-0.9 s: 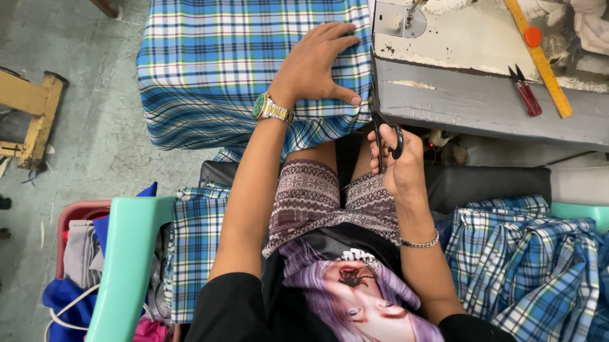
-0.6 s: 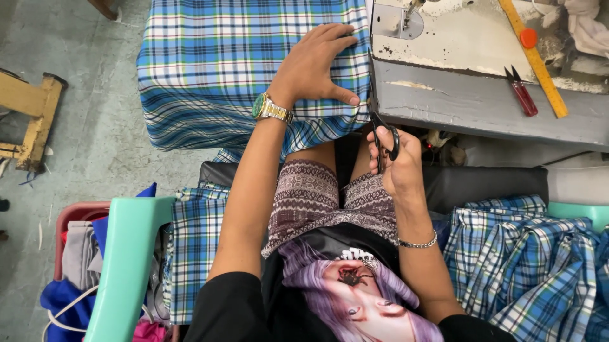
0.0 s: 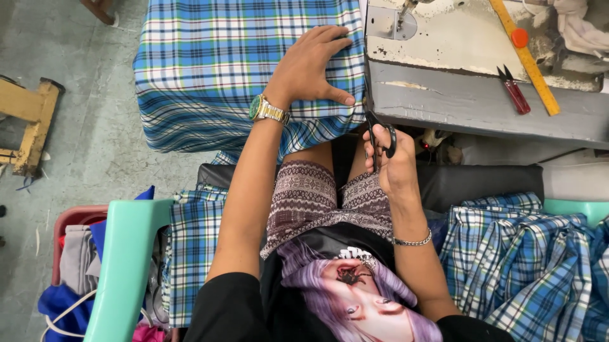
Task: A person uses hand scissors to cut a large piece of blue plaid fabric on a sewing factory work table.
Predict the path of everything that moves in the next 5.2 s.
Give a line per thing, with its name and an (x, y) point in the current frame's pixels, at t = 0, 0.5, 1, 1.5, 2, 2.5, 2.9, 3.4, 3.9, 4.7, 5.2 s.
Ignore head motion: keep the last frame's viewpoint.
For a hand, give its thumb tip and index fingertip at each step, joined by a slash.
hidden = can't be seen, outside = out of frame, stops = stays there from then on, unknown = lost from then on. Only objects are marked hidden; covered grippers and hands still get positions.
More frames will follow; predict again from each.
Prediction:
black-handled scissors: (372, 119) (393, 166) (414, 175) (377, 142) (371, 121) (371, 116) (371, 113) (371, 96) (369, 80) (364, 60) (369, 47)
left hand: (357, 108)/(350, 40) (357, 108)/(350, 39) (356, 105)/(351, 41) (356, 99)/(350, 40) (355, 97)/(350, 41) (356, 94)/(350, 40) (355, 94)/(350, 38) (355, 95)/(346, 27) (356, 95)/(348, 30) (356, 93)/(351, 49) (357, 89)/(361, 60)
right hand: (375, 126)/(363, 139) (399, 185)/(391, 185) (423, 197)/(406, 193) (384, 155)/(370, 164) (372, 130)/(363, 141) (372, 126)/(364, 137) (367, 124)/(364, 134) (375, 104)/(367, 119) (375, 81)/(371, 103) (366, 57)/(362, 86) (388, 48)/(375, 75)

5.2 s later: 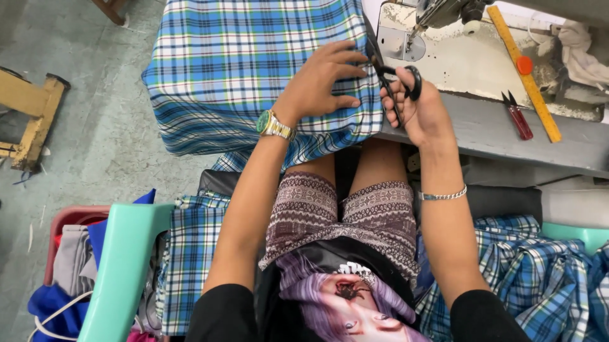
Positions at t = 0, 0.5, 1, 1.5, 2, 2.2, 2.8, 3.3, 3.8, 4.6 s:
black-handled scissors: (379, 67) (382, 73) (376, 46) (371, 18) (362, 11) (358, 8) outside outside (339, 5) (339, 9)
left hand: (365, 107)/(370, 79) (366, 113)/(382, 95) (370, 116)/(382, 95) (370, 117)/(384, 98) (363, 70)/(364, 64) (346, 17)/outside (335, 5)/outside (331, 8)/outside (330, 2)/outside (331, 14)/outside
right hand: (397, 70)/(383, 95) (386, 78)/(382, 97) (385, 47)/(380, 72) (382, 16)/(378, 43) (372, 15)/(368, 40) (368, 8)/(367, 34) outside/(353, 23) outside/(346, 29) (347, 10)/(345, 32) (346, 16)/(345, 33)

